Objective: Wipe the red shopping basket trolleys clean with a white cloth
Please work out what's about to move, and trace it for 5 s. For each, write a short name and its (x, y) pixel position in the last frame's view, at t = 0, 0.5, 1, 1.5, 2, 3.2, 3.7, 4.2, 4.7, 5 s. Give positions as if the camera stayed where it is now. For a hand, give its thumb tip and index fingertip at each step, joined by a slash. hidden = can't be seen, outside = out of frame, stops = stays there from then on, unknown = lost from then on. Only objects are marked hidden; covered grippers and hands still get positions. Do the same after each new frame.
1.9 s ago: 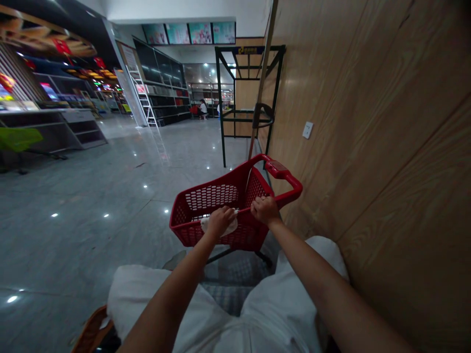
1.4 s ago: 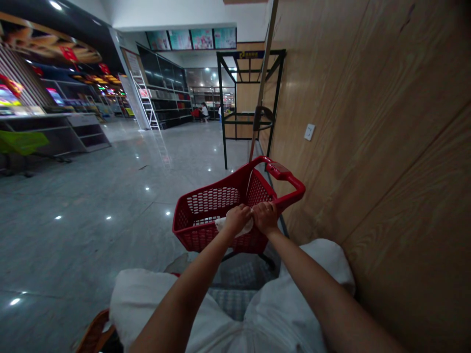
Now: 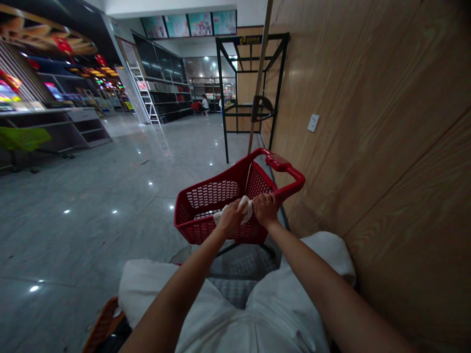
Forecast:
red shopping basket trolley: (235, 197) (235, 197) (235, 197) (236, 198) (231, 193) (242, 193) (245, 193) (246, 193) stops
white cloth: (236, 212) (233, 214) (230, 214) (205, 223) (210, 216) (239, 228) (207, 200) (222, 230) (228, 228) (242, 228)
left hand: (244, 213)/(248, 202) (251, 208)/(251, 200) (244, 210)/(244, 205) (219, 216)/(218, 211) (222, 211)/(220, 208) (230, 232)/(235, 222) (211, 216)/(217, 205) (235, 230)/(231, 216) (235, 230)/(237, 223) (248, 230)/(248, 223)
right hand: (254, 202)/(254, 201) (254, 202)/(254, 201) (252, 203)/(252, 202) (253, 202)/(252, 193) (236, 210)/(232, 197) (249, 201)/(248, 206) (240, 213)/(238, 208) (238, 220)/(237, 223) (256, 222)/(253, 226) (253, 219)/(247, 210)

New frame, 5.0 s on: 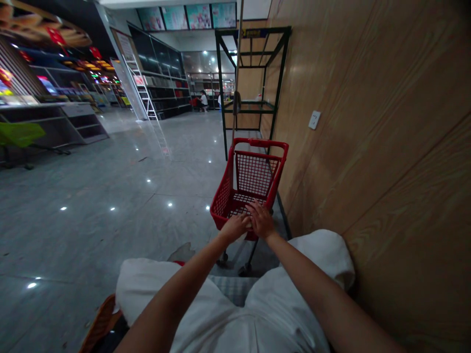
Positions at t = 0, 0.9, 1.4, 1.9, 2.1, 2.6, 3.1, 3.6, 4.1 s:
white cloth: (241, 226) (237, 224) (244, 225) (236, 223) (238, 222) (233, 223) (222, 223) (226, 222) (235, 218)
left hand: (247, 228)/(248, 221) (238, 228)/(241, 219) (253, 226)/(250, 217) (237, 223)/(237, 215) (244, 224)/(246, 214) (238, 222)/(238, 216) (227, 220)/(230, 215) (227, 222)/(234, 213) (234, 223)/(242, 213)
right hand: (252, 216)/(247, 207) (257, 221)/(252, 218) (255, 217)/(251, 215) (250, 220)/(248, 220) (250, 219)/(247, 219) stops

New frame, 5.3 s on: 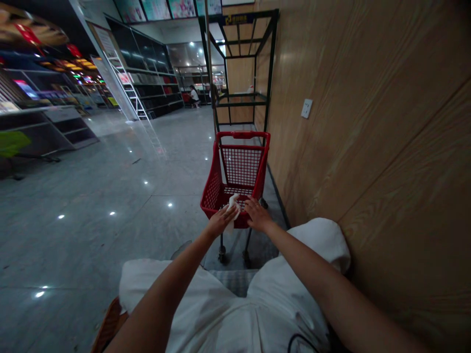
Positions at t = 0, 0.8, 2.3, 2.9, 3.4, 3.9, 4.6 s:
red shopping basket trolley: (236, 180) (238, 178) (239, 183) (235, 184) (232, 184) (225, 184) (222, 183)
white cloth: (233, 208) (233, 204) (217, 209) (226, 217) (227, 219) (223, 218) (216, 216)
left hand: (230, 218)/(238, 211) (233, 218)/(239, 209) (216, 215)/(223, 209) (229, 221)/(235, 211) (237, 222)/(232, 216) (238, 216)/(238, 213) (235, 214)/(235, 212)
right hand: (250, 219)/(243, 210) (242, 220)/(239, 210) (249, 219)/(245, 216) (247, 221)/(243, 216) (248, 220)/(244, 215) (247, 213)/(243, 210) (243, 210)/(240, 210)

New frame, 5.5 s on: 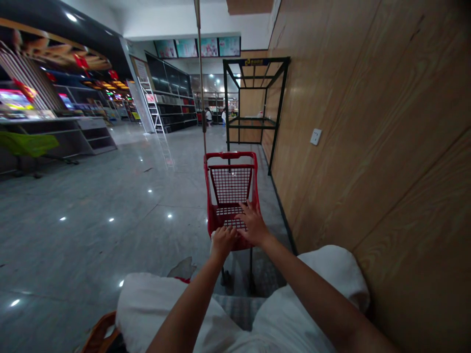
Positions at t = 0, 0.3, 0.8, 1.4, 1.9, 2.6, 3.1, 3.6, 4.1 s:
white cloth: (216, 235) (216, 237) (218, 233) (228, 239) (239, 239) (233, 243) (237, 238) (250, 235) (255, 235)
left hand: (237, 233)/(234, 232) (237, 234)/(235, 233) (238, 240)/(235, 230) (217, 218)/(215, 215) (219, 217)/(215, 208) (229, 222)/(230, 215) (228, 223)/(231, 213) (227, 224)/(232, 214) (223, 225)/(230, 218)
right hand: (240, 228)/(237, 221) (229, 212)/(229, 214) (242, 233)/(235, 220) (230, 238)/(230, 235) (235, 237)/(235, 235) (230, 240)/(229, 235) (235, 239)/(233, 233) (249, 236)/(243, 230) (259, 236)/(250, 232)

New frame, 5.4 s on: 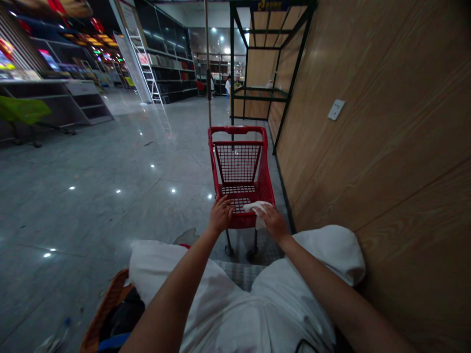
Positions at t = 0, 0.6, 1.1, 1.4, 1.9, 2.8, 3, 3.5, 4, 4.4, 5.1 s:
white cloth: (258, 211) (263, 203) (259, 204) (255, 203) (263, 199) (257, 204) (257, 205) (265, 193) (256, 194) (254, 204) (252, 205)
left hand: (233, 208)/(236, 208) (237, 199)/(238, 201) (241, 198)/(242, 194) (243, 198)/(245, 191) (239, 198)/(242, 193) (238, 198)/(241, 194) (238, 198)/(240, 194) (238, 198)/(240, 195) (238, 198)/(240, 196) (237, 198)/(240, 197) (237, 198)/(237, 201)
right hand: (260, 215)/(253, 208) (266, 205)/(258, 200) (263, 203)/(254, 198) (255, 204)/(249, 199) (265, 204)/(257, 200) (260, 207)/(254, 196) (263, 205)/(262, 199) (270, 178)/(274, 181) (256, 205)/(251, 191) (252, 213)/(251, 196) (250, 213)/(250, 200)

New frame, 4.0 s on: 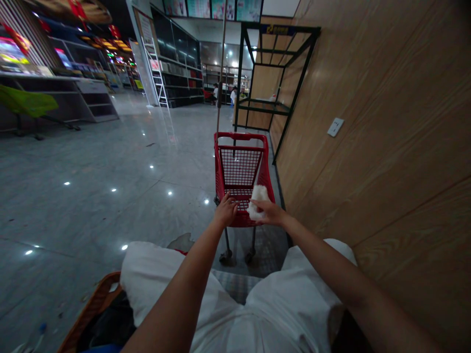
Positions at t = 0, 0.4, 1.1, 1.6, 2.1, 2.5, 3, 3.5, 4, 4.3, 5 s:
white cloth: (258, 202) (254, 212) (252, 213) (255, 215) (254, 215) (240, 213) (247, 211) (263, 209) (261, 209) (252, 209) (254, 210)
right hand: (257, 214)/(253, 199) (252, 221)/(251, 204) (249, 221)/(250, 208) (252, 222)/(251, 209) (250, 219)/(248, 210) (238, 219)/(238, 209) (244, 219)/(243, 208) (257, 218)/(252, 207) (259, 216)/(252, 207) (244, 217)/(239, 209) (250, 219)/(243, 209)

